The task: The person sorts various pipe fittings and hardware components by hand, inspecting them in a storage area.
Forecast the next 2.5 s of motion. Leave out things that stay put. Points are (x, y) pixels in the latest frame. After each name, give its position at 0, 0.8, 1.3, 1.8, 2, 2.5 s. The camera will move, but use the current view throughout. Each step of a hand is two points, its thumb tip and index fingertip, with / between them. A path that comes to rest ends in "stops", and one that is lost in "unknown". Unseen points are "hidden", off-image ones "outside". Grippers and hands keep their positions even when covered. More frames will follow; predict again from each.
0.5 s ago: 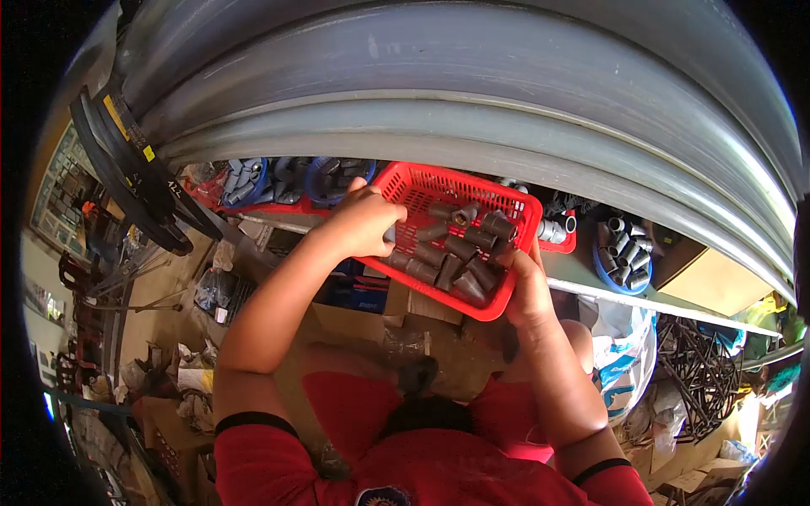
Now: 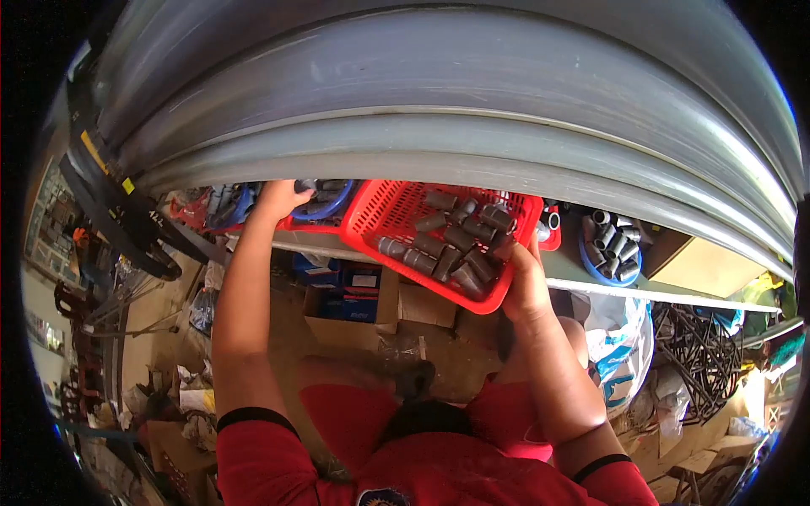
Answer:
left hand: (310, 192)/(305, 162) (298, 201)/(305, 188) (302, 199)/(305, 190) (306, 196)/(308, 191) (307, 197)/(307, 190) (382, 241)/(405, 225)

